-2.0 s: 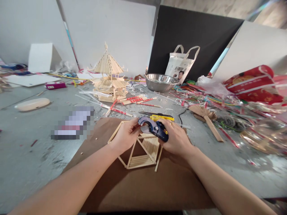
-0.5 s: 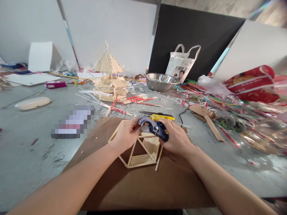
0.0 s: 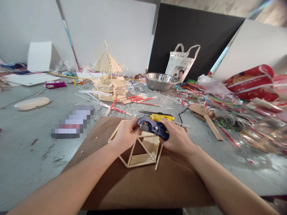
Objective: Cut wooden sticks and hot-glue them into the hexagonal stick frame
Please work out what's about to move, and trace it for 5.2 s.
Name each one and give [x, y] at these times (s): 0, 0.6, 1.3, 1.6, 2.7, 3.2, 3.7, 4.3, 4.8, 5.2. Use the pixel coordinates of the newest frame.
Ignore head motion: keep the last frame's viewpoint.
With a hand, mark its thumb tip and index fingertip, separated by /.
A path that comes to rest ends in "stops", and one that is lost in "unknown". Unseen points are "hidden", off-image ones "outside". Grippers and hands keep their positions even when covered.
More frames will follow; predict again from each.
dark blue cutting shears: [155, 127] [155, 127] [155, 127] [155, 128] [182, 111] [184, 115] [182, 118] stops
short wooden stick: hidden hidden hidden hidden [144, 123] [144, 135] [145, 147] hidden hidden hidden
left hand: [141, 128]/[142, 129] [141, 126]/[143, 129] [140, 126]/[143, 129] [140, 127]/[143, 130] [145, 123]/[145, 125] [146, 136]/[145, 138] [143, 150]/[142, 151] [142, 151]/[142, 154] [142, 153]/[140, 153] [143, 154]/[140, 153]
right hand: [161, 136]/[158, 124] [161, 136]/[158, 121] [160, 137]/[157, 123] [161, 137]/[157, 125] [180, 117]/[187, 104] [178, 120]/[190, 115] [176, 121]/[187, 119] stops

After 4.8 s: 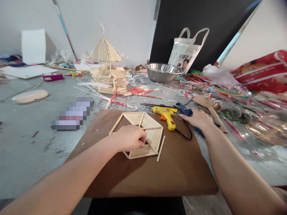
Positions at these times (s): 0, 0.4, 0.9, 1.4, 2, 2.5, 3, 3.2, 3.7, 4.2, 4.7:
dark blue cutting shears: [186, 111] [186, 111] [185, 111] [185, 111] [185, 111] [190, 109] [191, 111] [191, 111] [195, 108] stops
yellow hot glue gun: [166, 114] [166, 114] [166, 114] [166, 114] [166, 114] [166, 114] [166, 114] [166, 114] [166, 114] [167, 112] [175, 100]
short wooden stick: hidden hidden hidden hidden hidden hidden [147, 142] [147, 142] [146, 135] [146, 128] [145, 121]
left hand: [144, 145]/[142, 145] [145, 146]/[142, 145] [145, 146]/[141, 145] [144, 144]/[140, 146] [144, 145]/[141, 145] [144, 146]/[142, 146] [143, 145]/[144, 146] [144, 145]/[144, 146] [144, 145]/[142, 146] [142, 144]/[142, 145] [148, 124]/[148, 124]
right hand: [179, 114]/[190, 112] [179, 114]/[190, 112] [178, 114]/[189, 112] [178, 114]/[190, 111] [179, 114]/[189, 110] [183, 112]/[195, 110] [183, 112]/[195, 112] [185, 111]/[196, 110] [169, 112]/[172, 113] [169, 115]/[172, 121] [177, 106]/[177, 109]

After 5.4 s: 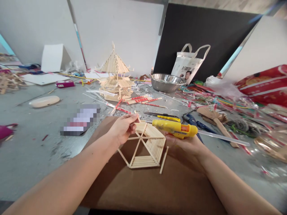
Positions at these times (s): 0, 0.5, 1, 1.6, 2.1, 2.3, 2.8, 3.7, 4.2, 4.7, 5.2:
yellow hot glue gun: [176, 128] [174, 131] [174, 131] [176, 130] [180, 124] [180, 124] [180, 124] [190, 115] [181, 117] [181, 118] [173, 122]
short wooden stick: [137, 117] [139, 119] [140, 119] [140, 118] [146, 123] [146, 123] [146, 123] [143, 144] [143, 148] [144, 149] [143, 152]
left hand: [140, 114]/[136, 119] [141, 115]/[138, 120] [142, 115]/[139, 120] [143, 116]/[139, 121] [151, 123]/[147, 125] [151, 125]/[147, 125] [150, 124]/[148, 126] [148, 140]/[148, 143] [150, 144]/[147, 146] [150, 146]/[147, 147] [150, 149]/[148, 150]
right hand: [167, 138]/[165, 134] [165, 140]/[162, 134] [164, 139]/[162, 133] [166, 139]/[163, 132] [168, 132]/[169, 130] [168, 133]/[169, 130] [168, 132]/[168, 127] [184, 118]/[186, 118] [182, 119]/[178, 120] [181, 118]/[178, 121] [171, 118]/[171, 124]

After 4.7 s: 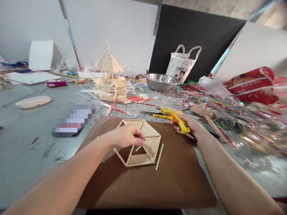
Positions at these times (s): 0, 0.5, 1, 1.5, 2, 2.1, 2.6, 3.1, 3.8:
yellow hot glue gun: [175, 116] [168, 120] [166, 112] [165, 118] [165, 118] [165, 118] [186, 103] [211, 116] [170, 111]
brown wooden fan: [204, 113] [204, 113] [204, 113] [204, 113] [204, 113] [204, 113] [204, 113] [204, 113] [156, 110]
right hand: [175, 116]/[172, 120] [166, 116]/[166, 122] [166, 110]/[165, 116] [162, 117]/[169, 124] [178, 112]/[182, 117] [172, 116]/[177, 120] [185, 112]/[191, 112] [207, 120]/[220, 121] [175, 118]/[176, 115]

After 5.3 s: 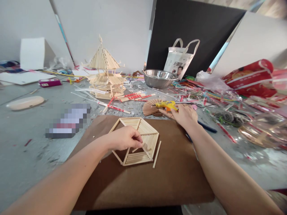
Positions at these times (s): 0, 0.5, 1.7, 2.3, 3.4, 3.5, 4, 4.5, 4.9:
yellow hot glue gun: [168, 106] [176, 97] [167, 106] stops
left hand: [143, 146]/[140, 147] [142, 145]/[140, 146] [140, 150]/[142, 150] [138, 152]/[139, 154] [138, 151]/[139, 152] [137, 151]/[138, 152] stops
right hand: [172, 109]/[174, 109] [178, 104]/[183, 98] [165, 110]/[167, 108] [163, 113]/[162, 112] [158, 117]/[156, 117] stops

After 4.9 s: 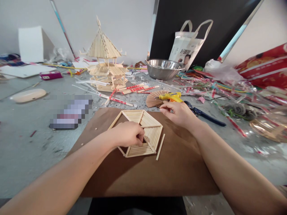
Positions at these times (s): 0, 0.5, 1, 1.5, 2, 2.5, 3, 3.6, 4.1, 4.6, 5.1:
right hand: [162, 110]/[160, 110] [163, 109]/[160, 111] [163, 109]/[160, 110] [161, 110]/[159, 111] [161, 111]/[158, 112] [161, 111]/[159, 112] [161, 111]/[158, 112] [158, 115]/[156, 116] [154, 120]/[153, 122] [150, 139]/[151, 141] [151, 138]/[153, 139]

